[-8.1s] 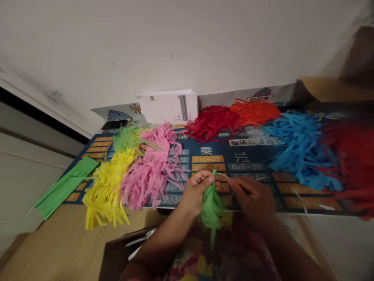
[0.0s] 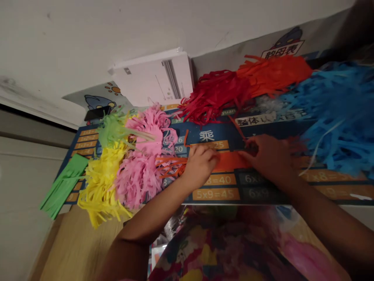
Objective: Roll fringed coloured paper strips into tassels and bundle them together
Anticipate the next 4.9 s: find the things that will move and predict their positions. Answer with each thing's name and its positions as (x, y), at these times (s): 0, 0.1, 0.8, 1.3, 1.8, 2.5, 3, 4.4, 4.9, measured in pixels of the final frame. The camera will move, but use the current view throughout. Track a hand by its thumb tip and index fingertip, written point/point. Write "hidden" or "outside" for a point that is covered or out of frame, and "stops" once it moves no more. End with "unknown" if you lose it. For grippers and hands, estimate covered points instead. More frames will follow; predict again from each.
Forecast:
orange fringed paper strip: (229, 161) (231, 161) (222, 157) (222, 156) (226, 155) (220, 156) (220, 155) (221, 156) (224, 156)
left hand: (216, 161)/(218, 158) (217, 166)/(221, 164) (210, 164)/(210, 163) (209, 155)/(204, 163) (212, 158)/(214, 156) (211, 159)/(212, 158) (207, 155)/(205, 159) (210, 158)/(211, 159) (210, 157)/(210, 159)
right hand: (243, 150)/(246, 146) (244, 156)/(240, 152) (238, 159)/(235, 159) (235, 153)/(239, 156) (239, 150)/(239, 148) (230, 157)/(232, 157) (234, 151)/(238, 154) (235, 153)/(235, 155) (240, 151)/(241, 152)

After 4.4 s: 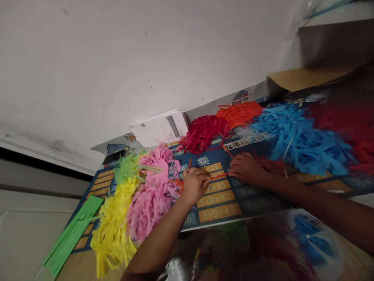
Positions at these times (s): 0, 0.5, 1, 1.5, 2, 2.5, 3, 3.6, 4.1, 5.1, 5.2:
orange fringed paper strip: (219, 176) (222, 176) (218, 177) (235, 204) (224, 238) (205, 223) (213, 222) (219, 221) (219, 220) (220, 211) (223, 213)
white string: (286, 153) (286, 153) (286, 153) (286, 153) (286, 153) (286, 153) (286, 153) (286, 153) (286, 153) (276, 173) (276, 170)
left hand: (210, 179)/(211, 180) (210, 178)/(211, 181) (216, 180)/(218, 179) (210, 191)/(220, 189) (221, 205)/(227, 205) (199, 190)/(202, 195) (214, 190)/(215, 194) (224, 201)/(228, 203) (231, 206)/(231, 201) (225, 198)/(227, 201) (226, 198)/(229, 201)
right hand: (229, 172)/(231, 174) (233, 170)/(235, 171) (221, 174)/(223, 180) (218, 195)/(222, 195) (223, 207)/(225, 199) (245, 144)/(243, 145) (237, 160)/(237, 159) (230, 199)/(231, 196) (232, 203)/(232, 203) (278, 118)/(279, 119) (281, 107)/(285, 109)

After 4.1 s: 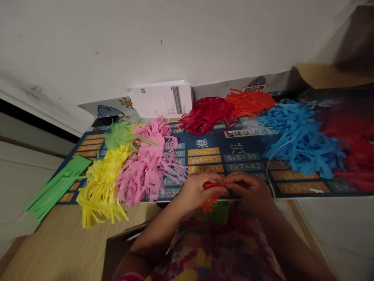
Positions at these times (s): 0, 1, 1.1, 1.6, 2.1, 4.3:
orange fringed paper strip: (209, 197) (213, 189) (216, 191) (211, 190) (208, 202) (202, 209)
white string: (268, 165) (269, 163) (268, 161) (273, 157) (229, 156) hidden
left hand: (224, 187)/(225, 182) (220, 179)/(222, 181) (221, 179)/(223, 181) (223, 171)/(220, 171) (216, 177)/(214, 175) (228, 218)/(235, 221)
right hand: (225, 184)/(225, 184) (290, 113)/(290, 114) (296, 103)/(298, 106) (270, 123)/(266, 130) (231, 148)/(226, 154) unknown

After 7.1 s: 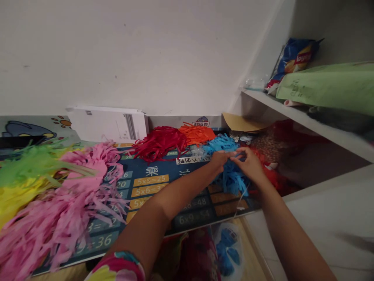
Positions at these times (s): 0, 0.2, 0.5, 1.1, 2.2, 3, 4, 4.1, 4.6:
blue fringed paper strip: (232, 164) (233, 164) (234, 156) (253, 130) (97, 193) (175, 197) (165, 194) stops
left hand: (239, 151)/(228, 155) (235, 147)/(228, 155) (228, 153)/(225, 156) (243, 137)/(228, 115) (79, 194)/(94, 178) (158, 210)/(167, 203) (155, 192)/(153, 192) stops
right hand: (231, 157)/(235, 152) (231, 157)/(234, 157) (248, 144)/(244, 149) (258, 114)/(258, 112) (95, 215)/(75, 207) (203, 197)/(198, 190) (175, 188)/(177, 188) stops

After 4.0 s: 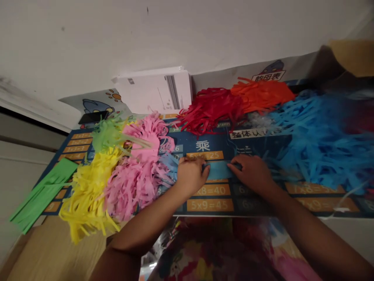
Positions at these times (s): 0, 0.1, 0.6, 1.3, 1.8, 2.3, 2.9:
left hand: (208, 167)/(204, 165) (206, 166)/(203, 166) (206, 166)/(203, 164) (207, 175)/(210, 171) (209, 173)/(206, 168) (204, 171)/(205, 171) (205, 166)/(203, 170)
right hand: (229, 164)/(230, 164) (230, 164)/(231, 165) (230, 162)/(232, 164) (238, 176)/(227, 169) (233, 164)/(232, 167) (233, 164)/(232, 168) (230, 159)/(234, 163)

